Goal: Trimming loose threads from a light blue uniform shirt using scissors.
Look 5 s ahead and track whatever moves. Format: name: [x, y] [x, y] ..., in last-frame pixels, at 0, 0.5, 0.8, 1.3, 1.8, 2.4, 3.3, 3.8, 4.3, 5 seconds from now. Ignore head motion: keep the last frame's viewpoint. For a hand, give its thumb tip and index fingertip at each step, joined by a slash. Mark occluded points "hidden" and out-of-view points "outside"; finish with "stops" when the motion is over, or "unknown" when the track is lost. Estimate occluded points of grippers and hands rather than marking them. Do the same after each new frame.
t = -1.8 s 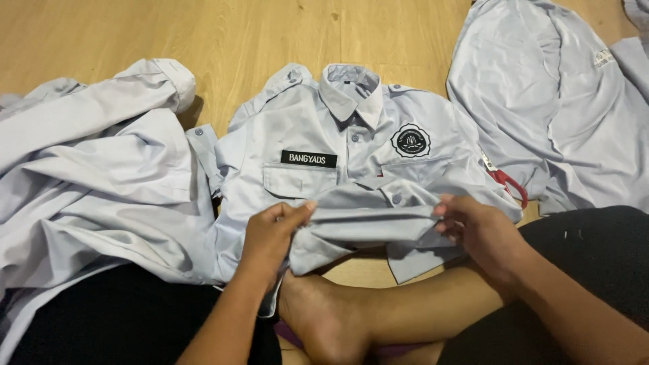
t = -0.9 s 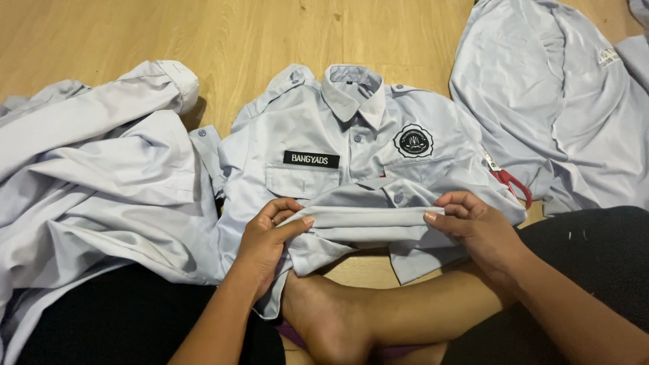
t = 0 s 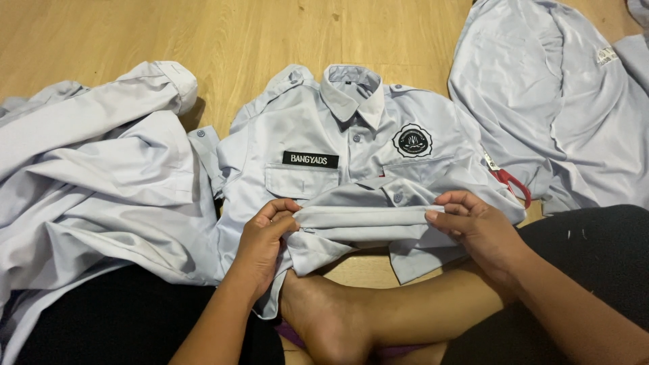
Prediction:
light blue uniform shirt with name tag: [361, 185] [360, 187] [362, 187] [361, 196] stops
left hand: [297, 228]/[296, 210] [313, 190]/[315, 204] [351, 219]/[336, 196] [349, 210]/[352, 205] [370, 239]/[365, 241] [399, 253]/[375, 277] [374, 248]/[365, 249] [361, 248]/[365, 216] [371, 266]/[366, 212] [335, 221]/[336, 200]
right hand: [429, 218]/[438, 203] [440, 185]/[411, 215] [433, 200]/[434, 179] [387, 220]/[392, 203] [389, 239]/[387, 239] [392, 231]/[382, 216] [385, 241]/[388, 246] [409, 238]/[406, 230] [409, 238]/[406, 232] [387, 229]/[377, 203]

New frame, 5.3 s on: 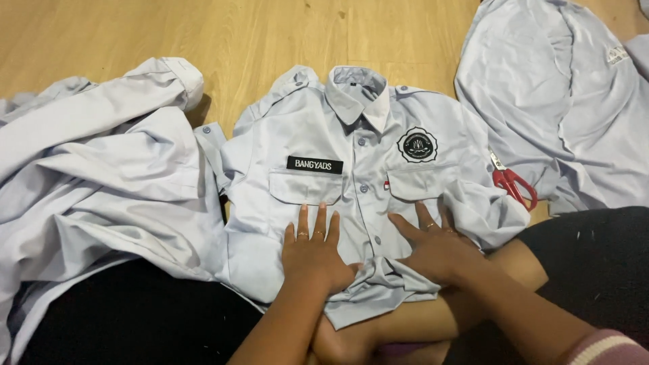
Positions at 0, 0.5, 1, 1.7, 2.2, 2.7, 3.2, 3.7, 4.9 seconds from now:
light blue uniform shirt with name tag: [365, 200] [364, 198] [369, 192] [369, 192] [369, 192] [378, 201] stops
left hand: [362, 264]/[334, 218] [358, 207]/[348, 178] [366, 218]/[342, 186] [363, 196]/[346, 163] [364, 202]/[337, 161] [367, 243]/[342, 201] [351, 255]/[334, 230] [351, 260]/[334, 236] [275, 188]/[256, 177]
right hand: [380, 264]/[389, 212] [383, 214]/[381, 179] [374, 225]/[387, 189] [365, 191]/[363, 164] [362, 190]/[375, 160] [382, 242]/[389, 204] [401, 254]/[404, 228] [406, 261]/[408, 232] [508, 173]/[504, 167]

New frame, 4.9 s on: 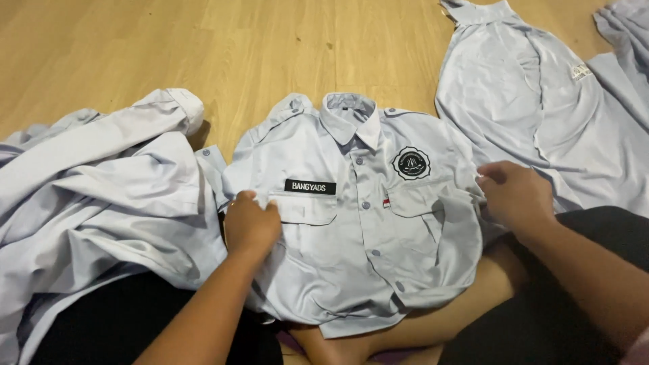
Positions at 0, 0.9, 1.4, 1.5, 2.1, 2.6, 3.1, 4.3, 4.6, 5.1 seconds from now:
light blue uniform shirt with name tag: [366, 215] [364, 213] [362, 164] [358, 164] [368, 172] [365, 163] [365, 141] [355, 165] [349, 170] [349, 170]
left hand: [270, 202]/[252, 194] [292, 179]/[291, 197] [218, 115]/[203, 121] [210, 116]/[238, 125] [235, 155]/[230, 184] [236, 154]/[209, 174] [160, 107]/[171, 114] [233, 151]/[210, 120] [347, 227]/[336, 214] [361, 261]/[351, 241]
right hand: [484, 178]/[481, 174] [436, 191]/[457, 189] [478, 106]/[496, 103] [466, 116]/[463, 121] [465, 173]/[459, 174] [490, 133]/[481, 141] [546, 85]/[533, 102] [497, 145]/[509, 136] [419, 195]/[411, 188] [390, 260]/[379, 245]

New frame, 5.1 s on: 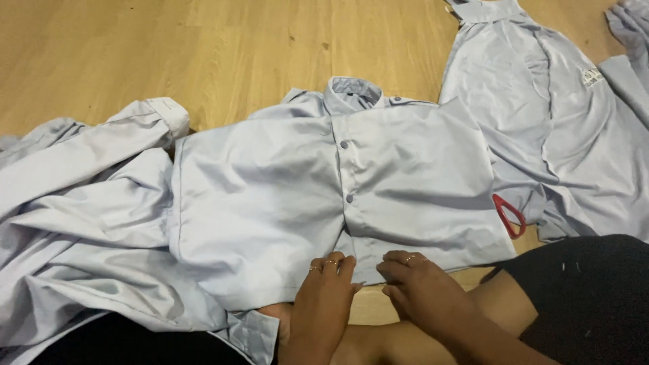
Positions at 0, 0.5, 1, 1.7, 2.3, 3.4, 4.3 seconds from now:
left hand: [358, 287]/[348, 266] [338, 285]/[347, 277] [300, 253]/[311, 255] [370, 308]/[369, 292] [356, 312]/[355, 273] [373, 294]/[362, 255] [365, 287]/[359, 296]
right hand: [389, 290]/[378, 272] [391, 283]/[381, 279] [393, 270]/[387, 268] [419, 253]/[409, 246] [383, 299]/[375, 270] [377, 294]/[366, 258] [376, 302]/[374, 290]

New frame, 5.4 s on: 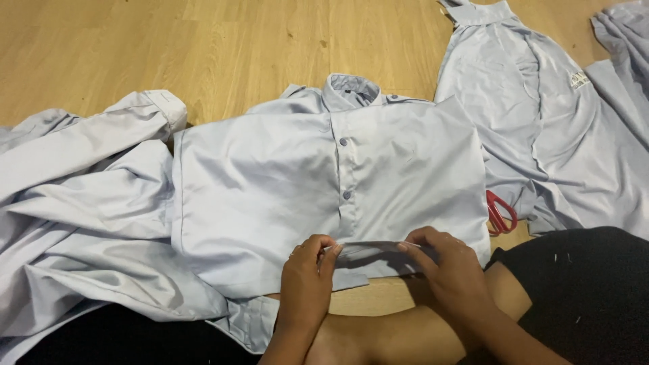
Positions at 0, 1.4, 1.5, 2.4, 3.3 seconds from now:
left hand: [337, 249]/[335, 251] [361, 279]/[358, 282] [356, 273]/[359, 272] [351, 279]/[346, 281] [368, 283]/[360, 283]
right hand: [403, 247]/[408, 248] [373, 294]/[374, 278] [378, 284]/[383, 282] [388, 280]/[398, 278] [370, 282]/[382, 280]

